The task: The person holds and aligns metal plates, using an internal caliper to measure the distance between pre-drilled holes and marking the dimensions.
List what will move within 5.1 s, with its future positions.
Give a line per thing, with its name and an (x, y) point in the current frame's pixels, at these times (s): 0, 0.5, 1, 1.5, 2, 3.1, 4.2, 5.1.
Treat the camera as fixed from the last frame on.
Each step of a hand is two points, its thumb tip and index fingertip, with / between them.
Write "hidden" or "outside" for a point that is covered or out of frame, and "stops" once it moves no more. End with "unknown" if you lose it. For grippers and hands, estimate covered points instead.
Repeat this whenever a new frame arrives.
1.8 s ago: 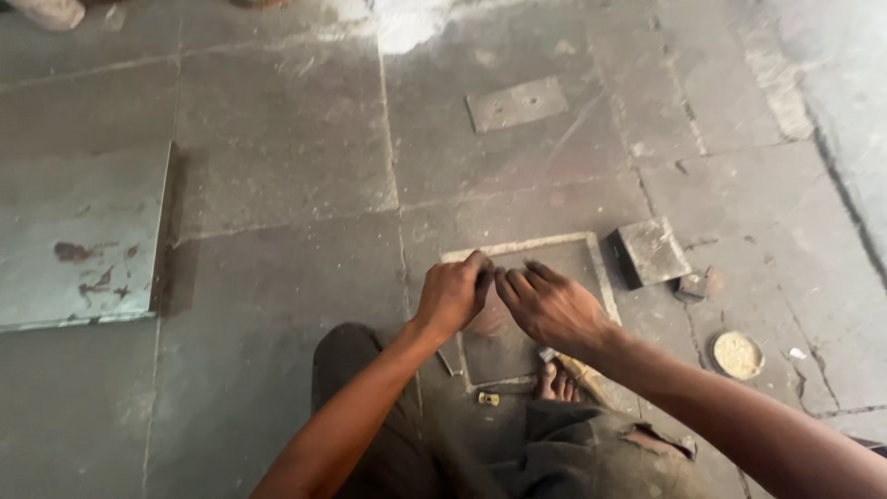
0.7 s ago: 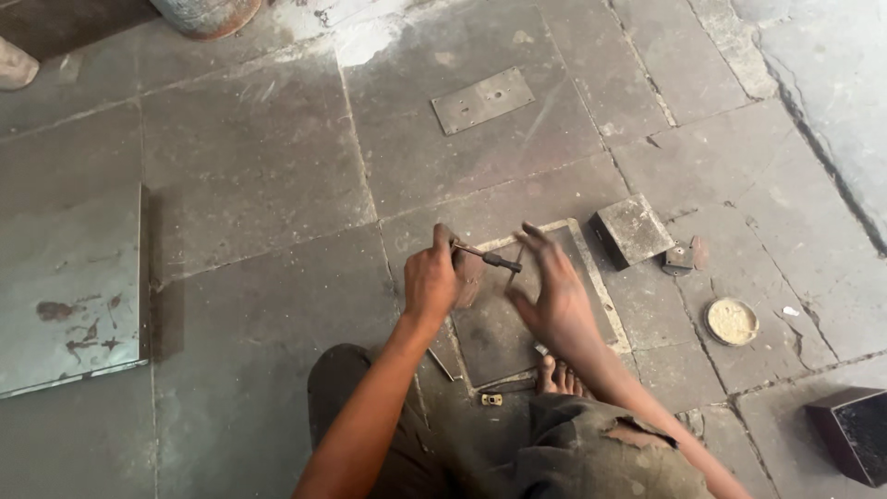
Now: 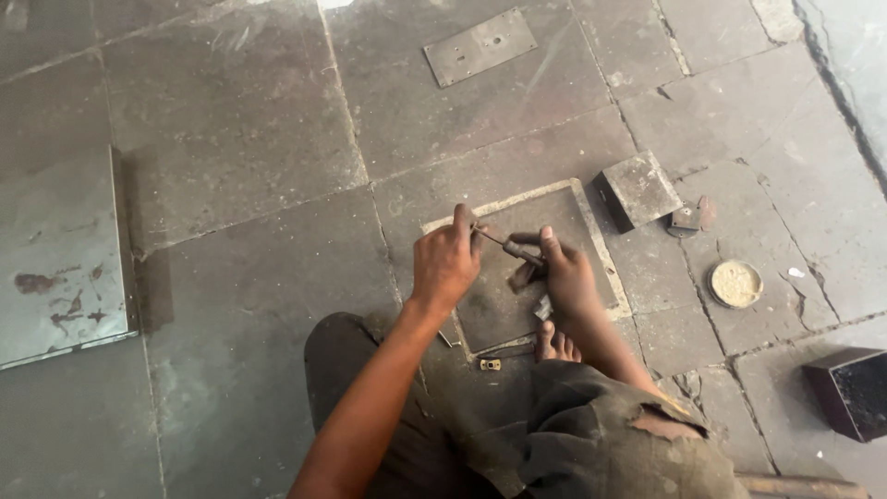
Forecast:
left hand: (484, 231)/(467, 210) (486, 233)/(471, 208) (492, 238)/(475, 214) (490, 237)/(472, 228) (484, 233)/(465, 213) (482, 229)/(469, 212) (474, 231)/(453, 209) (478, 234)/(458, 217)
right hand: (542, 228)/(511, 234) (546, 240)/(526, 258) (550, 250)/(538, 264) (559, 238)/(536, 263) (541, 235)/(520, 270) (539, 267)/(545, 247) (521, 283)/(542, 253) (526, 294)/(541, 254)

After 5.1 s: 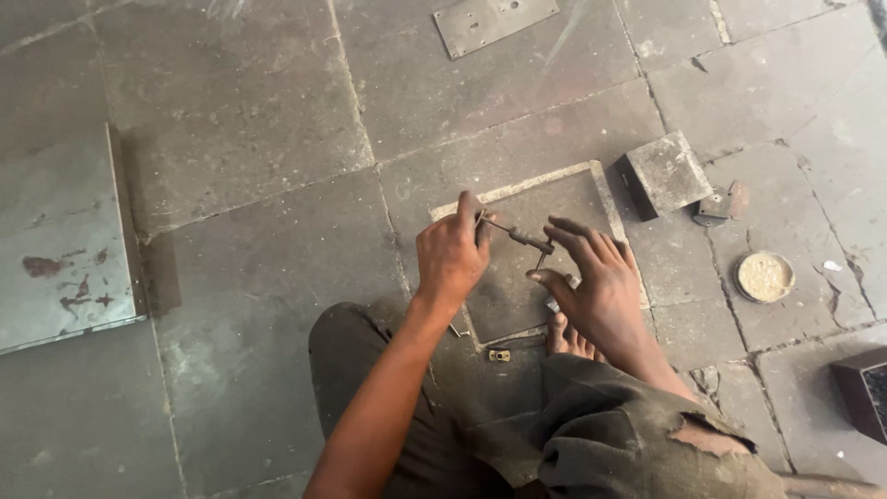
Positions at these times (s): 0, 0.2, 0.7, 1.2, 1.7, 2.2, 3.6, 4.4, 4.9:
right hand: (544, 286)/(560, 243) (557, 219)/(530, 254) (557, 232)/(551, 246) (556, 237)/(542, 260) (559, 258)/(570, 241) (545, 280)/(561, 246) (555, 224)/(539, 246) (549, 221)/(539, 243) (547, 214)/(539, 246)

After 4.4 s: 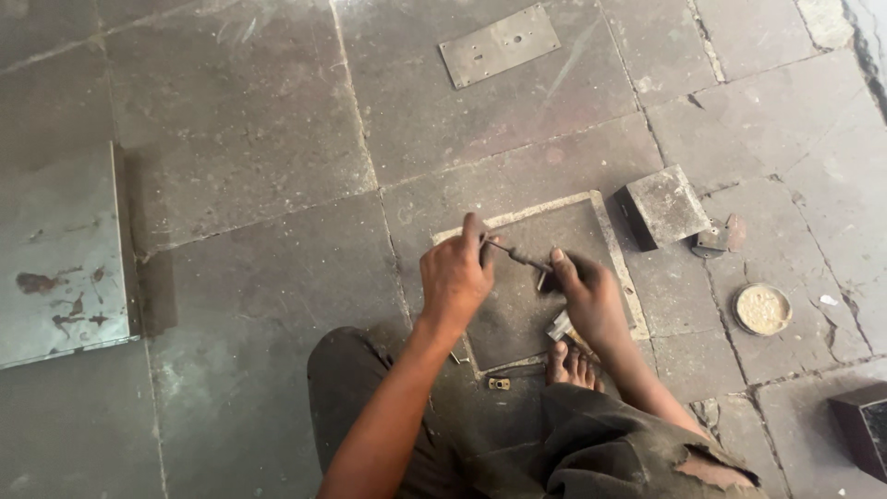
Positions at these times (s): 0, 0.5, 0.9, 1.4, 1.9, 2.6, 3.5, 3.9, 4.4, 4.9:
T-handle tap wrench: (521, 256) (521, 255) (520, 253) (511, 254) (530, 254) (556, 256) (548, 248) (551, 252) stops
rusty brown metal plate: (485, 252) (484, 250) (486, 248) (475, 247) (496, 248) (516, 245) (516, 256) stops
left hand: (493, 239)/(477, 228) (493, 240)/(473, 214) (494, 239)/(477, 216) (495, 236)/(470, 226) (501, 247)/(489, 212) (523, 250)/(517, 232) (543, 269)/(528, 223) (537, 266)/(522, 226) stops
right hand: (553, 253)/(542, 273) (551, 246)/(543, 276) (561, 229)/(536, 264) (537, 264)/(549, 248) (548, 264)/(540, 242) (561, 261)/(552, 236) (535, 254)/(537, 245) (535, 259)/(542, 254) (550, 262)/(566, 255) (549, 265)/(567, 252)

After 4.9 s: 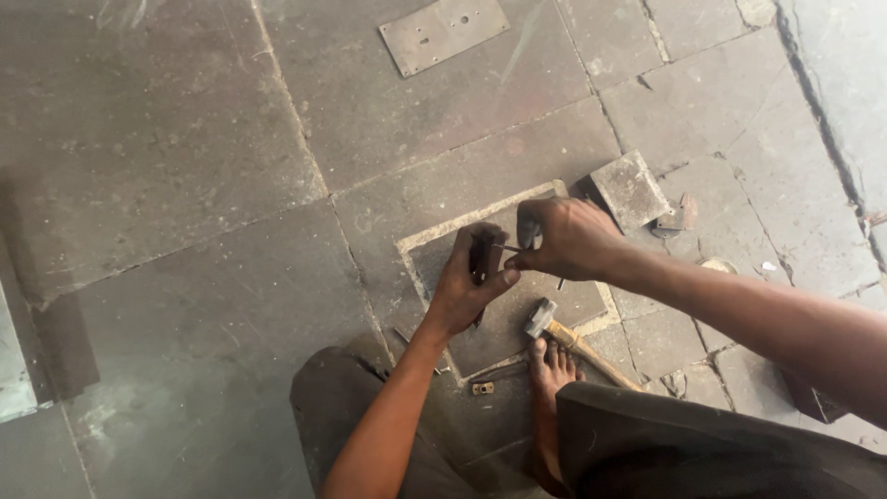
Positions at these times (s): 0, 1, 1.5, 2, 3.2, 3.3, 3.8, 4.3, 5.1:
T-handle tap wrench: (527, 252) (534, 247) (529, 247) (534, 246) (644, 167) (642, 175) (604, 168) (532, 231) (592, 266)
rusty brown metal plate: (488, 263) (477, 261) (473, 259) (475, 261) hidden hidden hidden hidden outside
grey metal plate with holes: (443, 30) (443, 30) (443, 30) (443, 30) (443, 30) (443, 30) (443, 30) (442, 19) (431, 253)
right hand: (524, 263)/(540, 247) (537, 268)/(552, 242) (523, 266)/(526, 259) (528, 265)/(545, 243) (645, 155)/(653, 144) (637, 174)/(644, 164) (595, 179)/(596, 163) (541, 233)/(528, 228) (599, 271)/(585, 261)

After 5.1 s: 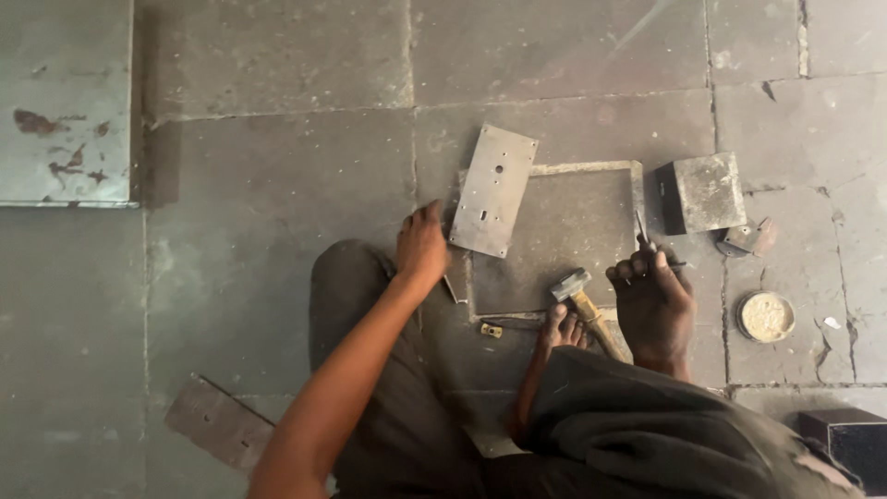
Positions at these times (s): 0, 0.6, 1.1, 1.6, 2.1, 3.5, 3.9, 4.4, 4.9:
T-handle tap wrench: (647, 249) (597, 269) (521, 217) (590, 192) (578, 179) (551, 153) (574, 156) (592, 142) (585, 182)
grey metal plate with holes: (493, 190) (501, 179) (544, 201) (568, 204) (562, 206) (542, 197) (543, 186) (616, 119) (614, 246)
left hand: (446, 244)/(439, 207) (476, 216)/(456, 197) (493, 209)/(492, 187) (554, 178)/(551, 166) (560, 172)/(555, 157) (538, 153)/(534, 138) (534, 145)/(527, 131) (580, 135)/(575, 125) (583, 189)/(580, 179)
right hand: (652, 256)/(642, 244) (589, 263)/(598, 249) (522, 239)/(509, 206) (583, 215)/(583, 180) (572, 203)/(577, 170) (558, 196)/(564, 153) (572, 188)/(583, 123) (597, 177)/(594, 130) (600, 193)/(597, 182)

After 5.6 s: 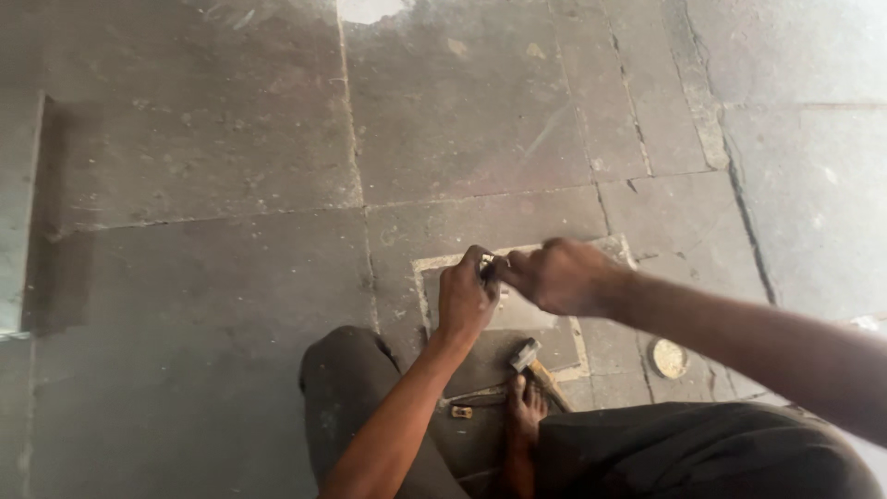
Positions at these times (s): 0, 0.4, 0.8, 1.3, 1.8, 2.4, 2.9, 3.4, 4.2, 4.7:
T-handle tap wrench: (504, 266) (477, 232) (466, 240) (491, 247) (477, 230) (490, 237) (485, 236) (490, 242) (489, 240) (478, 239)
grey metal plate with holes: (524, 308) (492, 275) (482, 247) (522, 307) (488, 274) (478, 231) (463, 232) (469, 246) (470, 253) (466, 253)
left hand: (497, 268)/(490, 261) (469, 234)/(458, 236) (465, 240)/(456, 234) (483, 251)/(477, 247) (458, 231)/(455, 228) (456, 234)/(450, 224) (449, 236)/(442, 224) (456, 240)/(446, 233) stops
right hand: (508, 272)/(504, 265) (491, 228)/(483, 210) (483, 233)/(475, 238) (502, 238)/(493, 215) (493, 252)/(482, 219) (496, 207)/(491, 220) (499, 213)/(500, 249) (505, 210)/(506, 251) (505, 229)/(515, 243) (499, 231)/(507, 240)

